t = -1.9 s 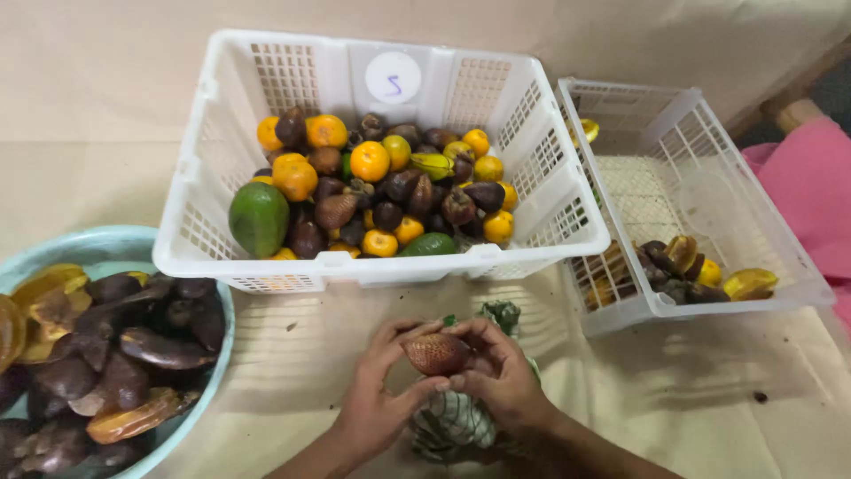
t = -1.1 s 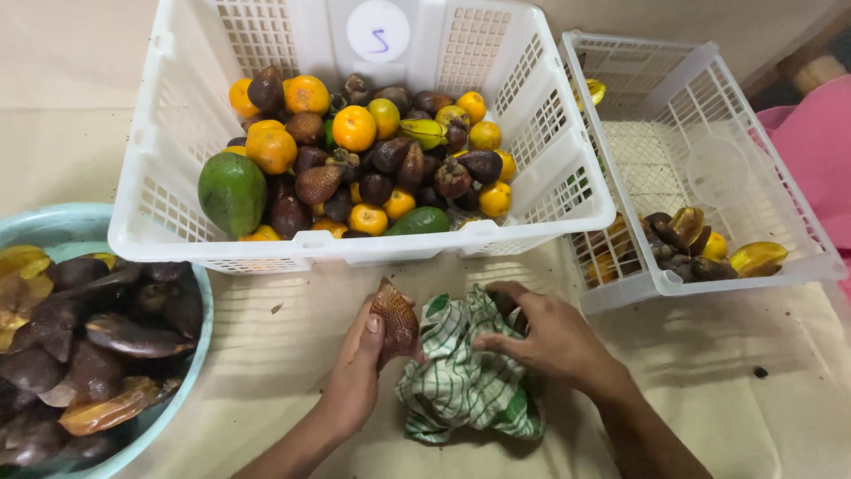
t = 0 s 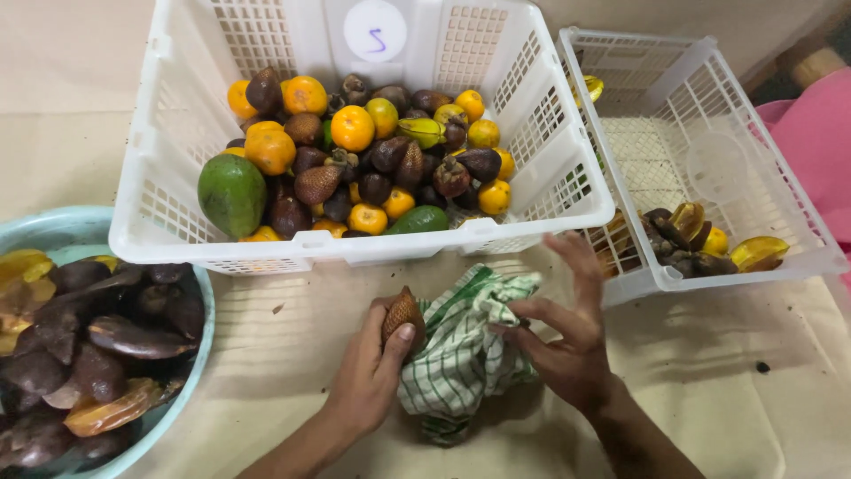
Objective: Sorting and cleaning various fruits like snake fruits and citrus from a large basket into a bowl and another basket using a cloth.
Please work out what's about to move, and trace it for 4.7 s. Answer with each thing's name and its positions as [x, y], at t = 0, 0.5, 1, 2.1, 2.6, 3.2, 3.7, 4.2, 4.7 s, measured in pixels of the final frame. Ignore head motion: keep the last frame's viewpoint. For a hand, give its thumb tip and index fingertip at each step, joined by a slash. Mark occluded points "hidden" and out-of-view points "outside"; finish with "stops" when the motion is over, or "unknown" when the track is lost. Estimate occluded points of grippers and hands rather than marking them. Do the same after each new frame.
reddish-brown snake fruit: [404, 321] [408, 322] [426, 331] [433, 350] [431, 343] [437, 338] [435, 330] [438, 337] [443, 353]
green and white checked cloth: [463, 349] [466, 359] [473, 353] [459, 365] [465, 368] [474, 357] [473, 368] [473, 359] [476, 375]
left hand: [405, 324]/[408, 307] [392, 320]/[415, 308] [399, 341]/[440, 304] [415, 336]/[450, 325] [410, 328]/[444, 315] [419, 331]/[453, 313] [426, 337]/[448, 313] [425, 336]/[451, 315] [436, 344]/[452, 323]
right hand: [493, 325]/[509, 312] [511, 332]/[519, 321] [451, 391]/[442, 369] [467, 343]/[471, 337] [458, 378]/[458, 363] [432, 385]/[431, 369] [446, 372]/[439, 359] [440, 389]/[451, 388] [468, 328]/[465, 316]

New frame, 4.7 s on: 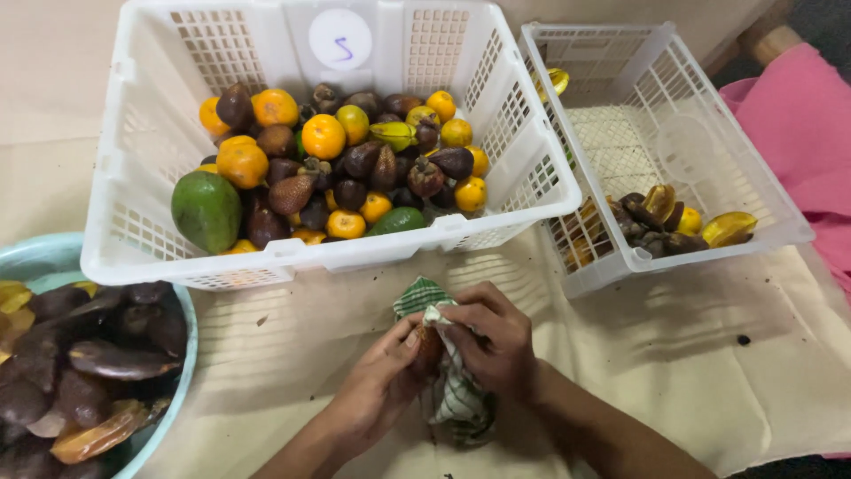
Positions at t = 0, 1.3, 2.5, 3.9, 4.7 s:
reddish-brown snake fruit: [425, 349] [410, 336] [426, 365] [410, 338] [391, 335]
green and white checked cloth: [455, 366] [430, 363] [448, 368] [446, 362] [434, 354]
left hand: [417, 339]/[434, 319] [398, 327]/[431, 316] [419, 342]/[440, 326] [396, 330]/[426, 308] [381, 314]/[401, 307]
right hand: [445, 321]/[441, 310] [421, 365]/[416, 356] [443, 333]/[441, 322] [452, 321]/[460, 316] [436, 370]/[428, 362]

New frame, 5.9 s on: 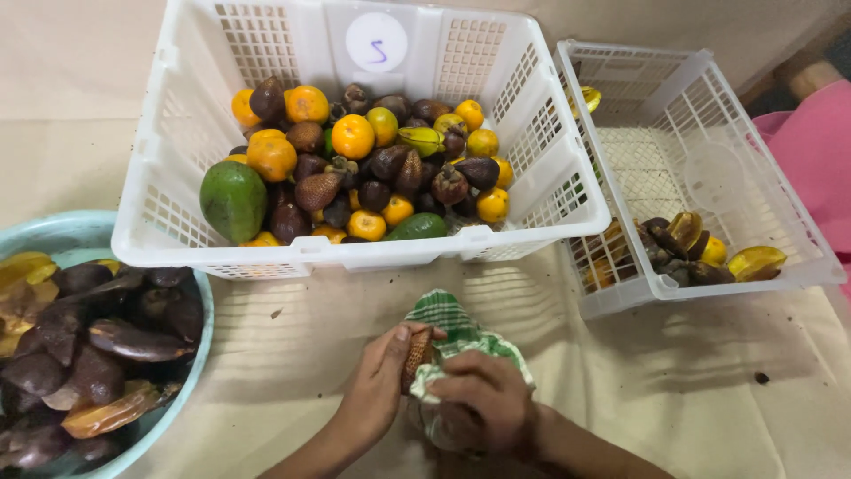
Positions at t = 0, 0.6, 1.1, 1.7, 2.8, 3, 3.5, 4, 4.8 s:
right hand: [442, 408]/[436, 388] [439, 392]/[426, 376] [442, 365]/[434, 357] [463, 328]/[462, 322] [421, 417]/[419, 394] [460, 339]/[458, 330] [445, 401]/[432, 391] [439, 385]/[428, 375] [436, 386]/[425, 377]

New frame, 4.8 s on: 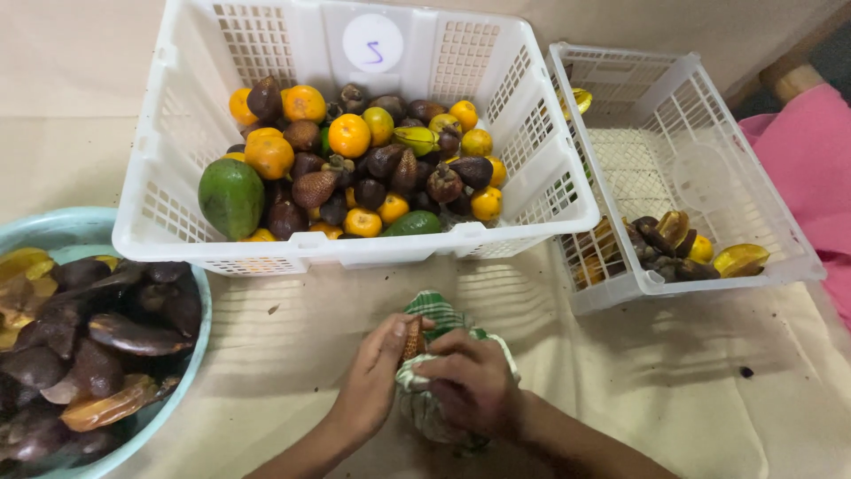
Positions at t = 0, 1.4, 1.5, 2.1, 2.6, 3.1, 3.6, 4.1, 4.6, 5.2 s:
reddish-brown snake fruit: [414, 341] [418, 339] [414, 334] [423, 352] [419, 349] [413, 338] [420, 338] [415, 348] [421, 355] [432, 320]
left hand: [400, 319]/[433, 328] [419, 335]/[439, 315] [416, 337]/[437, 316] [422, 344]/[442, 322] [420, 340]/[441, 322] [414, 331]/[437, 319] [420, 338]/[440, 322] [409, 337]/[434, 318] [415, 337]/[433, 319] [399, 358]/[395, 288]
right hand: [429, 378]/[418, 368] [426, 388]/[423, 379] [433, 372]/[430, 363] [457, 324]/[453, 316] [453, 345]/[448, 335] [449, 365]/[439, 357] [440, 366]/[431, 356] [441, 349]/[436, 340] [447, 328]/[447, 319] [421, 343]/[439, 292]

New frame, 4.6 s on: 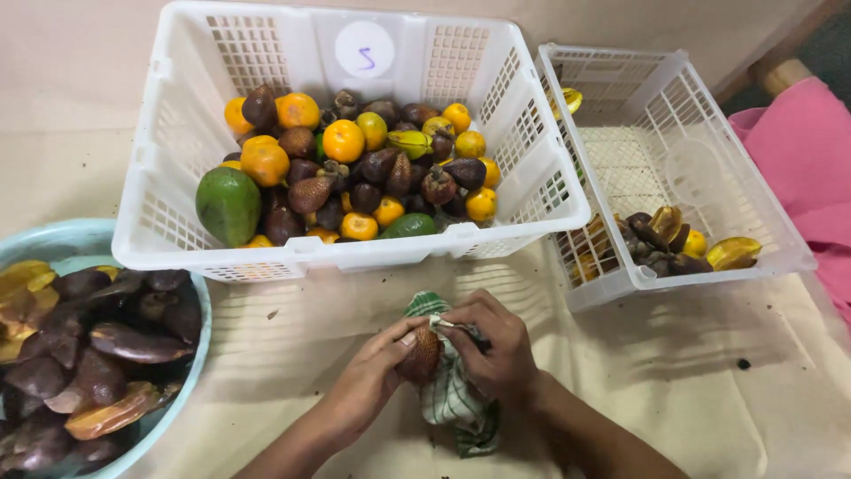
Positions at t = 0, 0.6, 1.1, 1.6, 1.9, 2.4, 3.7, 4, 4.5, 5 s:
reddish-brown snake fruit: [419, 354] [428, 319] [430, 316] [434, 325] [429, 326] [431, 319] [418, 332] [424, 343] [430, 341] [416, 338]
left hand: [412, 336]/[430, 319] [394, 356]/[389, 288] unknown
right hand: [442, 326]/[442, 318] [418, 342]/[435, 292] [424, 342]/[435, 294] [424, 348]/[437, 296] [426, 349]/[439, 298] [424, 345]/[439, 293] [459, 361]/[452, 346] [453, 332]/[437, 322] [469, 292]/[465, 286] [425, 375]/[425, 303]

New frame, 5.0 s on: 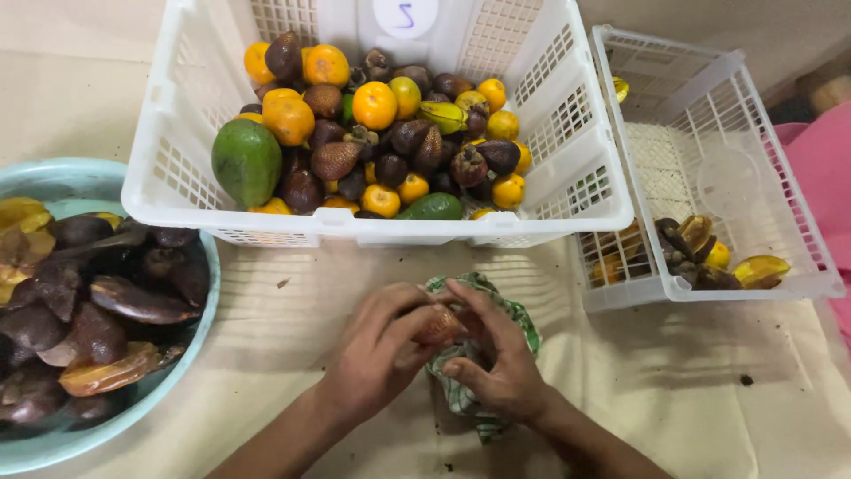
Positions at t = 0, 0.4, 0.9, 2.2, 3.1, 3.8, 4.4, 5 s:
reddish-brown snake fruit: [440, 326] [488, 294] [477, 317] [560, 259] [424, 278] [421, 266] [414, 265] [418, 292]
green and white checked cloth: [476, 357] [479, 367] [455, 333] [459, 333] [437, 358] stops
left hand: [440, 342]/[436, 310] [466, 380]/[459, 302] [424, 309]/[412, 309] [425, 315]/[425, 293] [416, 313]/[406, 253] [407, 283]/[400, 245] [404, 276]/[394, 244] [406, 273]/[411, 257]
right hand: [449, 366]/[452, 290] [490, 327]/[504, 272] [478, 337]/[474, 291] [551, 296]/[577, 229] [454, 326]/[462, 283] [439, 282]/[437, 248] [436, 281]/[436, 249] [414, 313]/[431, 274]

